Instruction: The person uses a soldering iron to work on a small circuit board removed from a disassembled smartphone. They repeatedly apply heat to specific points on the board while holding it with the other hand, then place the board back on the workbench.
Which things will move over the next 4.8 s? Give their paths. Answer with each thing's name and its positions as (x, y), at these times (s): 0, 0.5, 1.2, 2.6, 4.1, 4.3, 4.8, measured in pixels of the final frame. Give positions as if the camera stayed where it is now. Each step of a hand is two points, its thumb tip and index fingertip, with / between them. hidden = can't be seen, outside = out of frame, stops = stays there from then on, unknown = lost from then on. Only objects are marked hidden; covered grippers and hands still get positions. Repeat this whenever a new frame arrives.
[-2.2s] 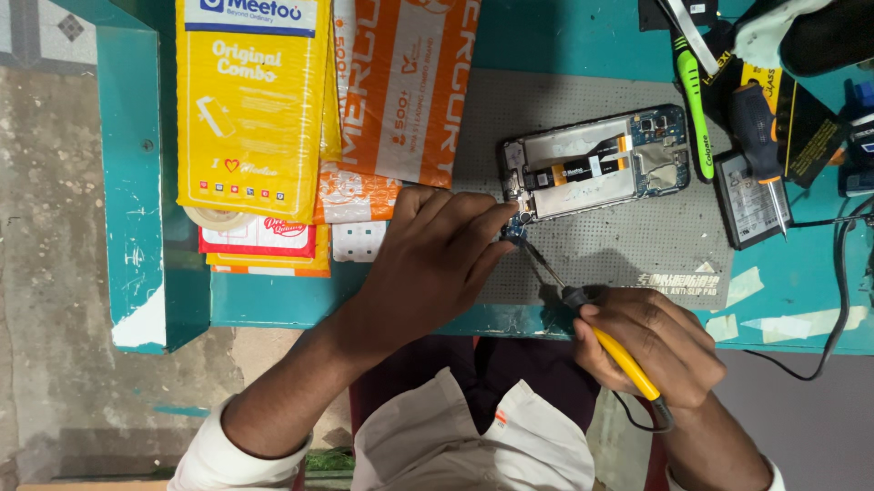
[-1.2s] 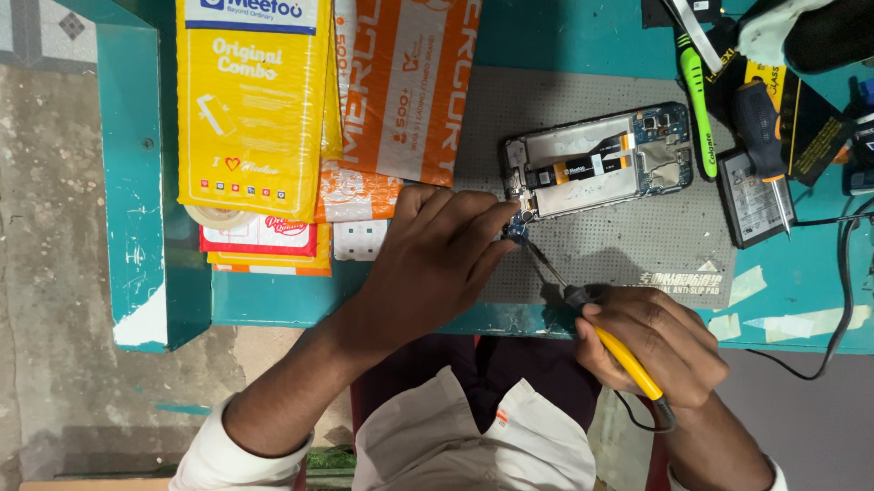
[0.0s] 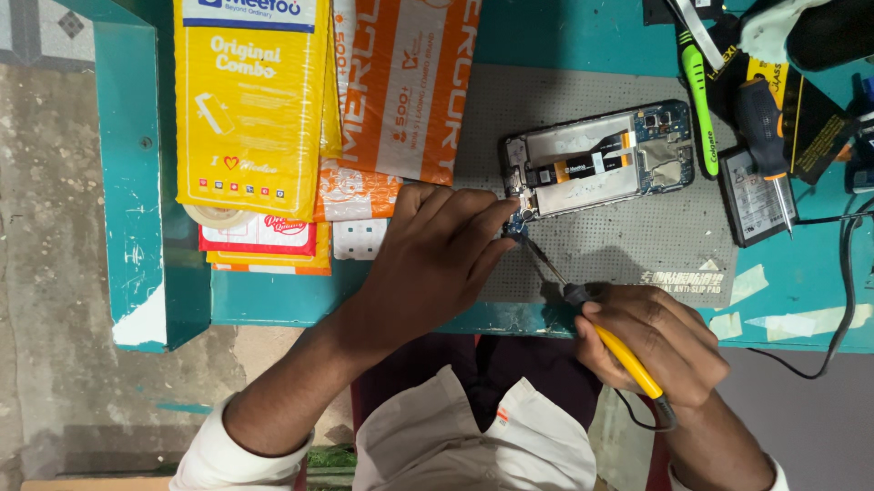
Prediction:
yellow-handled soldering iron: (604, 333) (603, 333) (602, 333) (614, 338) (637, 329) stops
small blue circuit board: (515, 225) (516, 226) (514, 226) (514, 229) (527, 260) stops
left hand: (513, 252)/(512, 204) (513, 253)/(513, 204) (512, 252)/(512, 204) (511, 251)/(511, 204) (518, 237)/(514, 233) (514, 239)/(511, 235) (524, 240)/(514, 226)
right hand: (582, 302)/(598, 304) (582, 303)/(600, 304) (581, 302)/(599, 305) (591, 308)/(610, 309) (617, 302)/(638, 300) stops

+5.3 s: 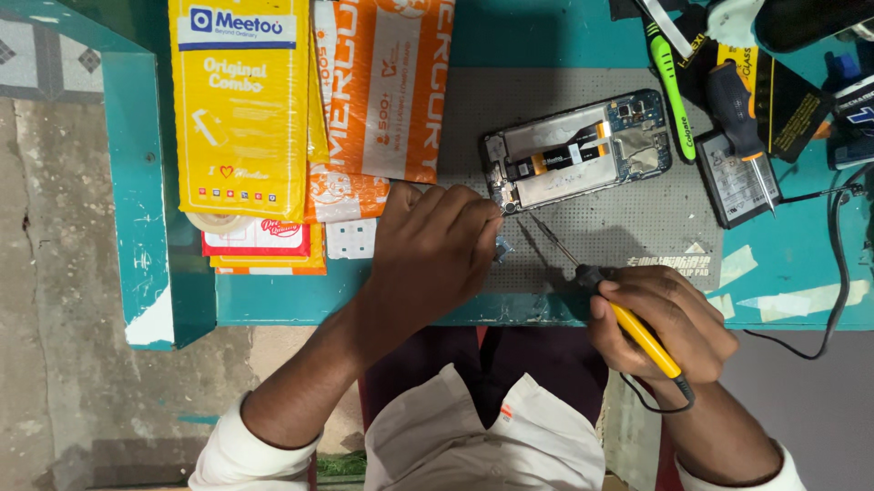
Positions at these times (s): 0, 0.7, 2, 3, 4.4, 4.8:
disassembled smartphone: (576, 151) (571, 154) (555, 150) (568, 149) stops
left hand: (496, 223)/(491, 217) (488, 223)/(481, 224) (489, 220)/(487, 207) (477, 214)/(474, 202) (481, 221)/(493, 192) (482, 221)/(494, 195)

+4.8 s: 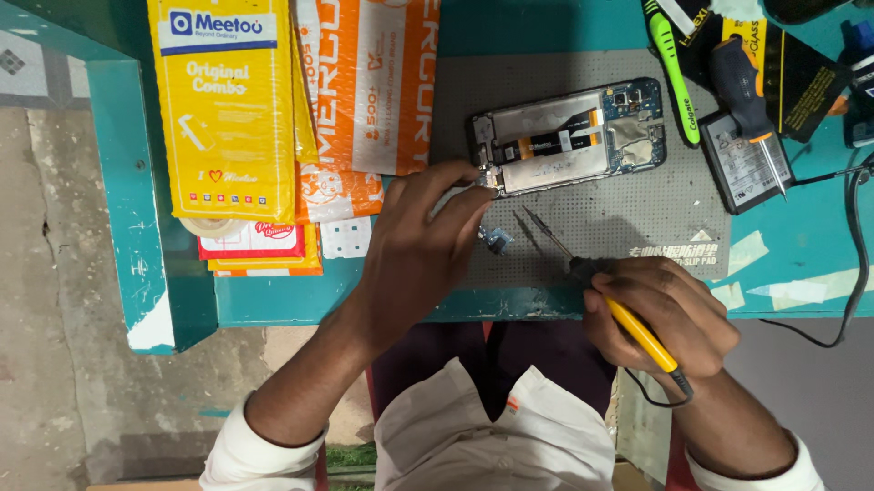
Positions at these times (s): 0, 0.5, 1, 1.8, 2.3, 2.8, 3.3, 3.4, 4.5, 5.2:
yellow-handled soldering iron: (612, 303) (612, 303) (612, 302) (613, 305) (612, 305) (612, 304) (615, 305) (613, 304) (614, 303) (633, 272)
left hand: (480, 215)/(490, 188) (481, 210)/(481, 191) (480, 211)/(481, 190) (496, 205)/(489, 185) (481, 208)/(486, 186) (483, 208)/(485, 186) (480, 196)/(484, 176) (481, 196)/(486, 176) (471, 212)/(494, 193) (472, 204)/(473, 181)

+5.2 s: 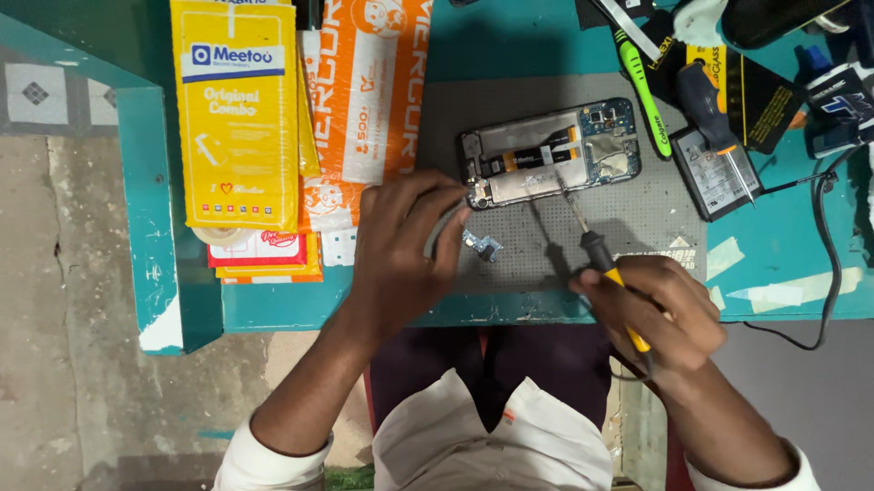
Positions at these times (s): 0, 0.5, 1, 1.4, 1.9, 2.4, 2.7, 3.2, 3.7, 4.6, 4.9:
yellow-handled soldering iron: (609, 273) (549, 221) (519, 192) (507, 190) (506, 191) (519, 189) (519, 186) (525, 185) (528, 186) stops
left hand: (461, 213)/(461, 191) (458, 218)/(455, 203) (455, 208)/(455, 191) (455, 209)/(459, 190) (455, 207)/(456, 191) (453, 210)/(463, 188) (447, 220)/(465, 196) (449, 220)/(465, 204) (444, 223)/(467, 203) (448, 214)/(448, 199) (450, 217)/(450, 205)
right hand: (576, 279)/(599, 277) (530, 240)/(503, 224) (497, 233)/(481, 197) (492, 234)/(468, 193) (502, 241)/(472, 201) (498, 234)/(484, 203) (500, 234)/(485, 201) (508, 236)/(488, 200) stops

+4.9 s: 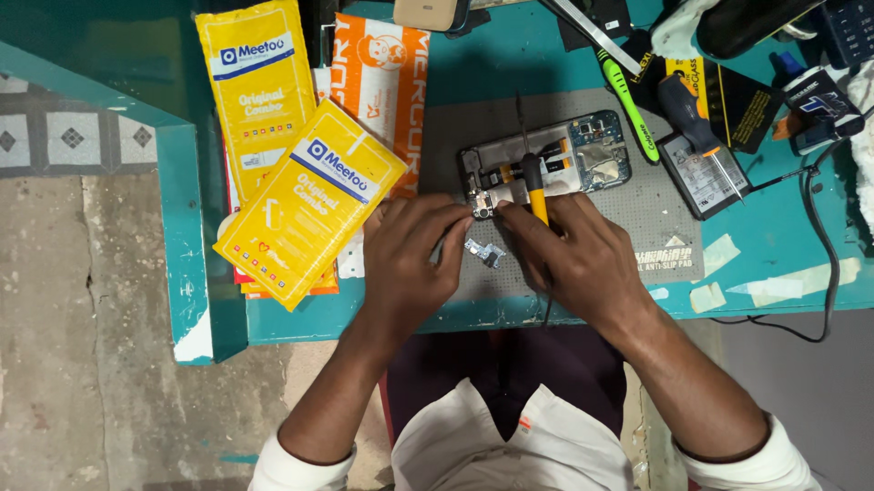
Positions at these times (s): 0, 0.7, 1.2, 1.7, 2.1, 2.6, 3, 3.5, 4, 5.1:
yellow-handled soldering iron: (537, 194) (536, 198) (536, 196) (538, 196) (538, 198) (538, 202) (528, 260) (554, 335) (584, 305) (613, 286)
small blue circuit board: (485, 252) (485, 252) (485, 252) (485, 252) (485, 252) (485, 252) (485, 252) (485, 252) (484, 267) (462, 256)
left hand: (465, 223)/(465, 212) (473, 223)/(466, 211) (468, 217)/(469, 201) (475, 215)/(471, 200) (481, 220)/(472, 197) (486, 230)/(478, 203) (482, 282)/(475, 259) (483, 334)/(475, 311) (471, 274)/(474, 255) (473, 282)/(461, 247)
right hand: (513, 235)/(503, 206) (515, 239)/(503, 210) (515, 237)/(502, 207) (515, 236)/(504, 207) (518, 238)/(503, 208) (517, 241)/(504, 213) (512, 295)/(499, 272) (544, 352)/(536, 329) (581, 337)/(580, 294) (605, 292)/(615, 273)

